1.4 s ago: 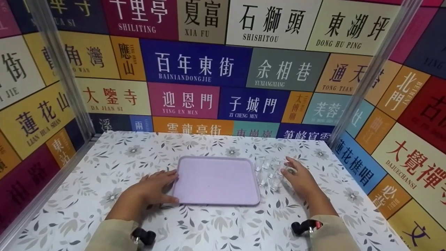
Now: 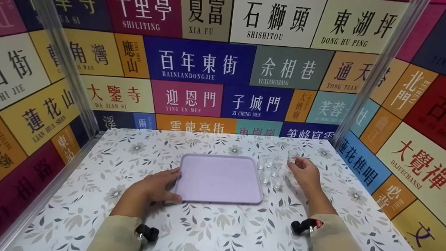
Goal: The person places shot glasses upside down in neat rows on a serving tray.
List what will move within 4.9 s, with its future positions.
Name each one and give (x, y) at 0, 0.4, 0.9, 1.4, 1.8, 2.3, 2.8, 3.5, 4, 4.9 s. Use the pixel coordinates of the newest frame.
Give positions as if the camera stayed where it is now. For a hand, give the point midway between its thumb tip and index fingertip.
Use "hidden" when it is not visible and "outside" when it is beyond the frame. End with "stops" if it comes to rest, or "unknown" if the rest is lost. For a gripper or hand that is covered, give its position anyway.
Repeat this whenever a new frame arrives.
clear shot glass: (293, 157) (282, 148) (263, 148) (231, 149) (216, 152) (196, 163) (186, 175) (187, 178) stops
right hand: (294, 157) (285, 149) (265, 146) (238, 147) (222, 147) (202, 157) (189, 165) (194, 167) (217, 159) (263, 157)

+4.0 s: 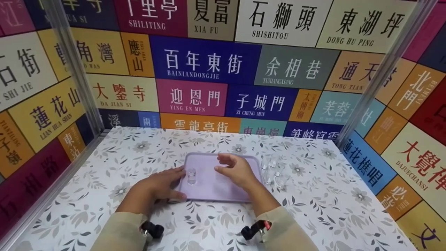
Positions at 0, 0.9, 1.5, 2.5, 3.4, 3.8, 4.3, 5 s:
clear shot glass: (281, 181) (281, 181) (281, 181) (281, 182) (283, 170) (277, 161) (253, 155) (224, 161)
right hand: (221, 158) (267, 156) (284, 161) (284, 181) (286, 168) (281, 159) (259, 154) (228, 154)

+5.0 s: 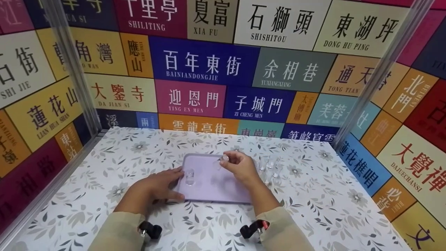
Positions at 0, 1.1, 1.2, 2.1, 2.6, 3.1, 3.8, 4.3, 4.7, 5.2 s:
clear shot glass: (222, 162) (202, 178) stops
right hand: (226, 155) (205, 171) (204, 170) (228, 161) (249, 158) (266, 158) (283, 159) (281, 165) stops

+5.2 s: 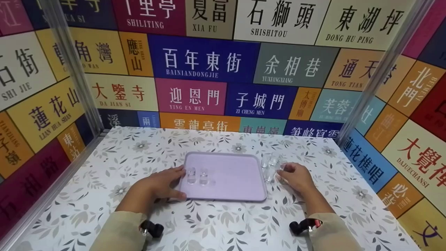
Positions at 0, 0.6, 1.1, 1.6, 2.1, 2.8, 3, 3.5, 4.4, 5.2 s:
clear shot glass: (282, 165) (287, 153) (268, 146) (245, 148) (226, 151) (217, 172) (216, 175) stops
right hand: (283, 166) (290, 153) (276, 144) (249, 143) (230, 146) (220, 164) (219, 168) (220, 164) (257, 139) (280, 143)

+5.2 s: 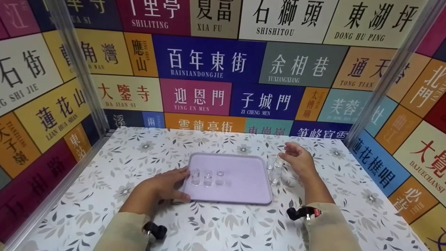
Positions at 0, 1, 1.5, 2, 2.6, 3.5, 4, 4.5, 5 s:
clear shot glass: (279, 163) (279, 162) (282, 159) (284, 151) (268, 151) (254, 153) (249, 158) (236, 167) (233, 174)
right hand: (286, 145) (282, 159) (285, 157) (286, 151) (271, 150) (257, 151) (252, 151) (239, 159) (236, 166)

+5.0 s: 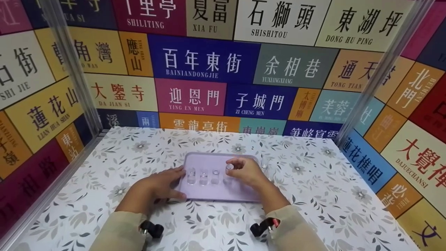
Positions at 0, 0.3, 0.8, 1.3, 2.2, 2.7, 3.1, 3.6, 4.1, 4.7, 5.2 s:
clear shot glass: (270, 176) (270, 176) (270, 176) (270, 176) (270, 176) (270, 176) (270, 176) (272, 169) (267, 161) (258, 159) (242, 161)
right hand: (231, 165) (229, 169) (234, 161) (258, 156) (277, 158) (275, 167) (273, 172) (276, 169) (274, 161) (260, 154) (246, 154)

